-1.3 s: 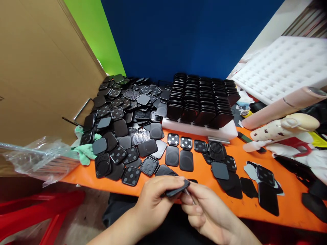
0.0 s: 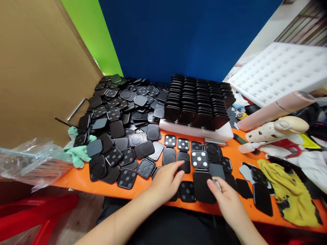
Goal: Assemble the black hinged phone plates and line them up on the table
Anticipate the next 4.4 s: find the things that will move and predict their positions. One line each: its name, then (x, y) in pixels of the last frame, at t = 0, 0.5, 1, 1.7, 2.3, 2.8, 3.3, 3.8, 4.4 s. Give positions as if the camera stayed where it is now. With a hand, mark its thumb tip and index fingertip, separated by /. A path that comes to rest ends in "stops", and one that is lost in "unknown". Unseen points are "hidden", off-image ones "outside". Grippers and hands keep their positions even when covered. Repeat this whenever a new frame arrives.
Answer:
small metal rod tool: (217, 184) (203, 159) (198, 151) (217, 150) (214, 163) (215, 208) (226, 155) (219, 212) (210, 225)
black hinged phone plate: (202, 176) (185, 158) (195, 163) (195, 165) (198, 169) (196, 165) (196, 164) (198, 163) (200, 158)
left hand: (184, 172)/(186, 161) (187, 158)/(189, 151) (188, 163)/(191, 150) (188, 165)/(191, 154) (189, 167)/(183, 147) (189, 163)/(190, 150) (190, 165)/(194, 151) (194, 165)/(197, 153) (201, 190)/(207, 186)
right hand: (206, 179)/(205, 185) (200, 158)/(194, 156) (202, 156)/(196, 147) (214, 148)/(211, 150) (219, 161)/(210, 160) (220, 210)/(211, 217) (229, 157)/(222, 157) (221, 210)/(214, 215) (211, 210)/(202, 215)

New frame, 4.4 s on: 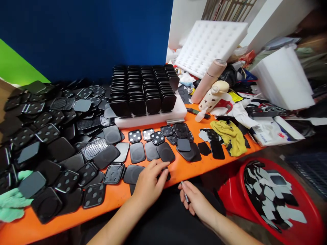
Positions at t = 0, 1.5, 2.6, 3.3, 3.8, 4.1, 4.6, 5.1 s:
yellow cleaning cloth: (230, 137) (230, 137) (184, 172) (177, 166) (171, 160) (166, 156) (192, 134) (150, 162)
black hinged phone plate: (216, 144) (212, 140) (168, 141) hidden hidden hidden (146, 161) (136, 142)
left hand: (166, 170)/(171, 164) (192, 173)/(194, 166) (154, 143)/(182, 145) unknown
right hand: (182, 181)/(179, 189) (215, 145)/(218, 143) (186, 200)/(180, 174) unknown

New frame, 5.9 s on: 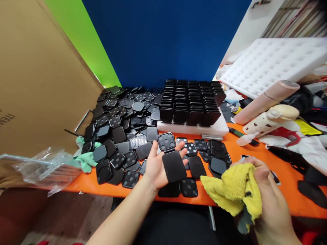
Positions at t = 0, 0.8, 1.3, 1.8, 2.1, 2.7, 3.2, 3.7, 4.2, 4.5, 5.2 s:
yellow cleaning cloth: (235, 189) (216, 158) (191, 172) (169, 185) (167, 185) (172, 182) (177, 200) (182, 189) (186, 180) (195, 186) (204, 181)
black hinged phone plate: (171, 158) (207, 183) (146, 157) (140, 159) (144, 162) (144, 159) (145, 158) (148, 157) (151, 157) (166, 162) (172, 155)
left hand: (158, 142)/(181, 142) (200, 166)/(216, 171) (139, 151)/(152, 148) (134, 151)/(145, 150) (141, 153)/(150, 154) (141, 152)/(151, 153) (144, 156)/(149, 153) (148, 154)/(152, 153) (153, 153)/(155, 151) (167, 157)/(166, 150) (173, 168)/(177, 159)
right hand: (258, 168)/(244, 165) (231, 146)/(230, 145) unknown

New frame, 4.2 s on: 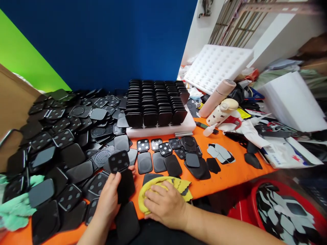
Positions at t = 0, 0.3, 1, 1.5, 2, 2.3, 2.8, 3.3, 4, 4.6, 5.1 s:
yellow cleaning cloth: (165, 189) (172, 199) (179, 192) (179, 192) (179, 192) (179, 192) (179, 192) (170, 191) (158, 186) (167, 186) (167, 186)
black hinged phone plate: (123, 176) (141, 175) (148, 165) (147, 163) (147, 167) stops
black hinged phone plate: (191, 153) (191, 153) (191, 153) (200, 160) (163, 178) (157, 170) (142, 167) (145, 173) (147, 162) (144, 161) (130, 157)
black hinged phone plate: (203, 165) (203, 165) (203, 165) (203, 165) (203, 165) (199, 155) (199, 156) (201, 164) (201, 164) (199, 159) (160, 187)
left hand: (123, 171)/(127, 166) (141, 170)/(140, 161) (150, 180)/(153, 168) (154, 175)/(156, 167) (151, 175)/(158, 164) (149, 170)/(152, 162) (147, 174)/(145, 161) (135, 162)/(157, 163) (144, 171)/(152, 158) (139, 160)/(129, 145) (162, 178)/(167, 168)
right hand: (145, 220)/(145, 202) (171, 217)/(165, 209) (187, 165)/(189, 151) (217, 152)/(211, 152) (192, 164)/(188, 163) (203, 164)/(204, 155) (197, 169)/(199, 156) (174, 192)/(171, 188) (153, 193)/(154, 194) (196, 164)/(203, 159) unknown

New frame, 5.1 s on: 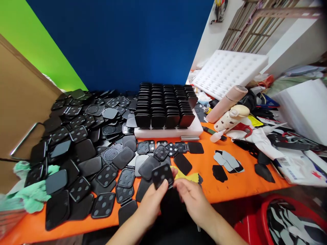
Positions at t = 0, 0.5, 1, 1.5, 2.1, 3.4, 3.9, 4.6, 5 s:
yellow cleaning cloth: (187, 178) (172, 184) (160, 179) (171, 162) (183, 177) (173, 189) (178, 190) (184, 183) (183, 183)
black hinged phone plate: (166, 187) (143, 178) (144, 170) (160, 174) (156, 174) (150, 178) (161, 191) (155, 179) (138, 173)
black hinged phone plate: (190, 148) (190, 148) (190, 148) (190, 148) (196, 148) (157, 158) (165, 163) (168, 169) (153, 163)
left hand: (168, 179)/(172, 170) (136, 161)/(148, 155) (147, 170)/(153, 153) (159, 174)/(167, 158) (149, 155)/(162, 153) (152, 168)/(161, 157) (157, 174)/(169, 171) (149, 166)/(159, 157) (132, 161)/(142, 148)

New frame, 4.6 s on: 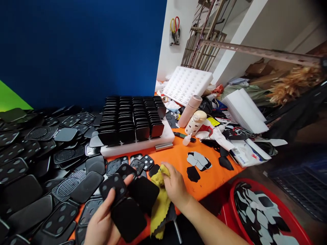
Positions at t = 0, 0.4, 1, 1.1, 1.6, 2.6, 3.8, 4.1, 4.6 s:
yellow cleaning cloth: (160, 197) (160, 197) (214, 155) stops
small metal rod tool: (178, 231) (178, 231) (178, 231) (178, 231) (178, 231) (178, 231) (178, 231) (177, 236) outside
black hinged phone plate: (123, 206) (99, 205) (103, 216) (110, 216) (118, 216) (167, 186) (174, 182) stops
black hinged phone plate: (139, 188) (121, 187) (123, 203) (128, 205) (131, 203) hidden (155, 190) stops
left hand: (117, 191)/(129, 176) (93, 192)/(106, 172) (99, 197)/(114, 182) (104, 198)/(120, 184) (115, 196)/(126, 185) (153, 193)/(154, 176) outside outside outside
right hand: (161, 174)/(158, 165) (164, 200)/(156, 198) (172, 174)/(169, 169) (156, 179)/(154, 168) (148, 171)/(151, 160) (171, 186)/(169, 179) (153, 204)/(148, 204) (174, 226)/(183, 238) (174, 224)/(175, 237)

